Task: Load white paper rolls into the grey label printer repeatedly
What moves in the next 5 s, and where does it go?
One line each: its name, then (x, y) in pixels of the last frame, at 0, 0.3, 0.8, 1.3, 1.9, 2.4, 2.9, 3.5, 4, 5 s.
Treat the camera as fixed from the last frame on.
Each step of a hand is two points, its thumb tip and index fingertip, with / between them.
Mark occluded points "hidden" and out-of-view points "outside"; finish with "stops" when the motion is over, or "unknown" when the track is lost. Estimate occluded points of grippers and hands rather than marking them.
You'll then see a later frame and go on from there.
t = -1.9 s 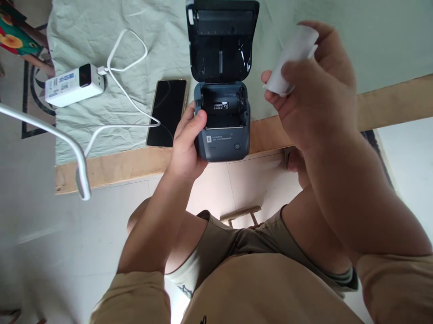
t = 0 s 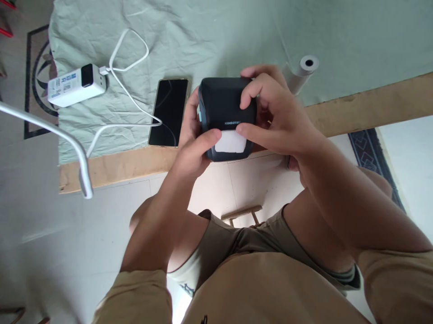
grey label printer: (228, 117) (231, 123) (231, 124) (239, 122) (239, 119) (239, 112) (241, 103) (240, 107) stops
smartphone: (168, 112) (168, 112) (168, 112) (168, 112) (176, 103) (172, 114) stops
left hand: (221, 125)/(213, 94) (217, 115)/(224, 112) (216, 117)/(225, 109) unknown
right hand: (238, 130)/(240, 112) (235, 135)/(236, 79) (233, 136)/(233, 87) (239, 129)/(241, 83) (241, 124)/(242, 79) (242, 117)/(260, 63) (241, 95)/(248, 86) (243, 94)/(251, 96) (245, 94)/(251, 92) (247, 95)/(254, 73)

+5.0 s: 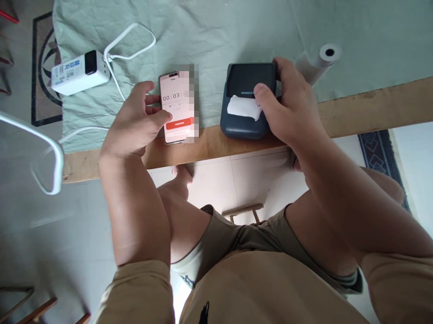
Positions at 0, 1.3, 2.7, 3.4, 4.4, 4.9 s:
grey label printer: (248, 100) (248, 100) (260, 102) (250, 105) (260, 107) (255, 105)
thin white paper roll with wide core: hidden hidden hidden hidden (262, 106) (391, 15)
left hand: (166, 123)/(156, 85) (177, 119)/(158, 86) (217, 90)/(247, 77) (203, 89)/(237, 98) (244, 97)/(251, 95) (227, 91)/(251, 93)
right hand: (258, 87)/(267, 63) (256, 89)/(266, 66) (276, 101)/(279, 45) (264, 123)/(271, 38) (266, 114)/(257, 87) outside/(367, 7)

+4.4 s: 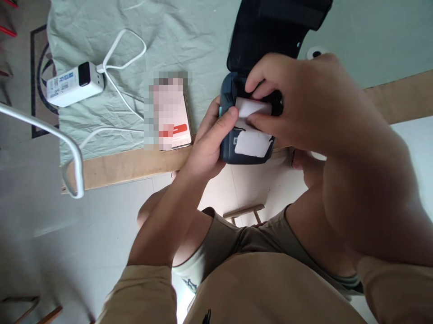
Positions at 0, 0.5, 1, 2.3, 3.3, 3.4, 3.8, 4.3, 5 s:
grey label printer: (250, 112) (246, 111) (246, 110) (247, 108) (242, 109) (243, 109) (247, 110) (245, 115) (243, 115)
thin white paper roll with wide core: (252, 112) (375, 17) (360, 44) stops
thick white paper roll with narrow core: (316, 54) (316, 54) (316, 54) (287, 52) (245, 117) (245, 117) (248, 130) hidden hidden
left hand: (233, 104)/(241, 101) (217, 98)/(241, 99) (220, 96)/(244, 98) (228, 97)/(240, 97) (236, 117)/(231, 95) (236, 117)/(231, 95) (244, 122)/(236, 102) (232, 110)/(238, 98) (205, 100)/(230, 107)
right hand: (257, 119)/(246, 92) outside/(352, 9) (341, 73)/(374, 12) (280, 86)/outside (254, 129)/(262, 79) (256, 127)/(267, 73) (270, 100)/(259, 82) (255, 125)/(258, 74) (264, 123)/(263, 58)

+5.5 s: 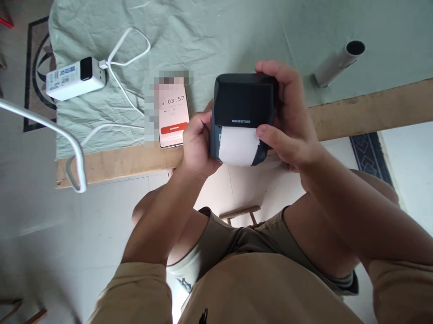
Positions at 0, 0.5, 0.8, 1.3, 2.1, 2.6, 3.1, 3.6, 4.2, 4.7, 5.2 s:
grey label printer: (242, 118) (237, 110) (245, 114) (249, 116) (247, 112) (244, 113) (246, 112) (246, 115) (245, 113) (246, 115) (247, 118)
thin white paper roll with wide core: (339, 63) (339, 63) (339, 63) (339, 63) (339, 63) (339, 63) (362, 45) (258, 94) (247, 118) hidden hidden
thick white paper roll with narrow core: hidden (234, 131) (246, 114) (252, 116) (299, 69) (288, 85) stops
left hand: (212, 112)/(218, 117) (201, 102)/(222, 112) (222, 107)/(237, 105) (233, 109)/(241, 105) (220, 105)/(240, 100) (221, 105)/(239, 102) (218, 107)/(238, 101) (231, 105)/(240, 93) (235, 121)/(234, 104) (237, 120)/(232, 100) (231, 108)/(238, 96)
right hand: (256, 134)/(260, 69) (252, 98)/(266, 37) (304, 13)/(305, 16) (256, 123)/(250, 100) (278, 96)/(289, 61) (333, 75)/(353, 28) (361, 48)/(364, 19) (252, 113)/(260, 99) (257, 127)/(254, 122) (256, 125)/(256, 101) (256, 126)/(263, 80)

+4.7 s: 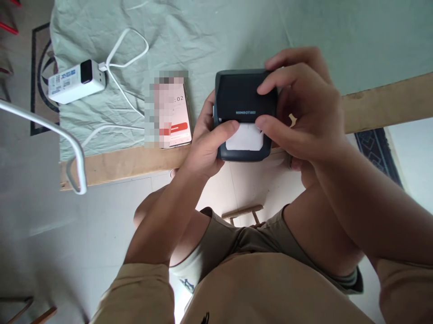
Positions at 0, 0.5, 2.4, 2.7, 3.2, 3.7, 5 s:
thin white paper roll with wide core: hidden hidden (246, 109) (251, 110) (289, 42) (365, 24) hidden
thick white paper roll with narrow core: (288, 80) (288, 80) (288, 80) (288, 80) (288, 80) (288, 80) (326, 43)
left hand: (237, 118)/(231, 98) (230, 106)/(237, 94) (224, 95)/(240, 97) (228, 95)/(239, 94) (220, 98)/(238, 98) (218, 96)/(242, 97) (232, 97)/(246, 98)
right hand: (256, 123)/(255, 99) (256, 125)/(262, 76) unknown

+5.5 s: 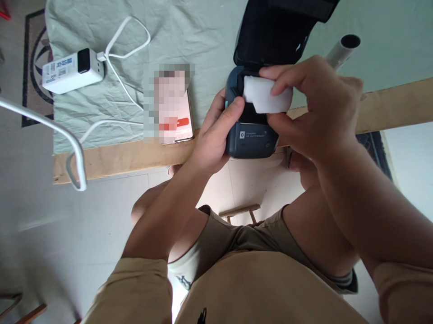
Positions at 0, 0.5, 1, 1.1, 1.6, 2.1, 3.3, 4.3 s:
thick white paper roll with narrow core: (267, 94) (254, 113) (256, 124) (257, 125) hidden hidden hidden hidden
left hand: (239, 94)/(253, 91) (243, 113)/(240, 95) (250, 130)/(243, 84) (249, 131)/(240, 84) (241, 110)/(245, 89) (244, 114)/(249, 94) (247, 107)/(251, 98) (216, 94)/(239, 100)
right hand: (276, 110)/(269, 97) (274, 119)/(271, 106) (282, 97)/(286, 81) (273, 106)/(287, 93) (263, 124)/(276, 56) (257, 132)/(266, 77) (258, 128)/(266, 77) (259, 129)/(269, 55)

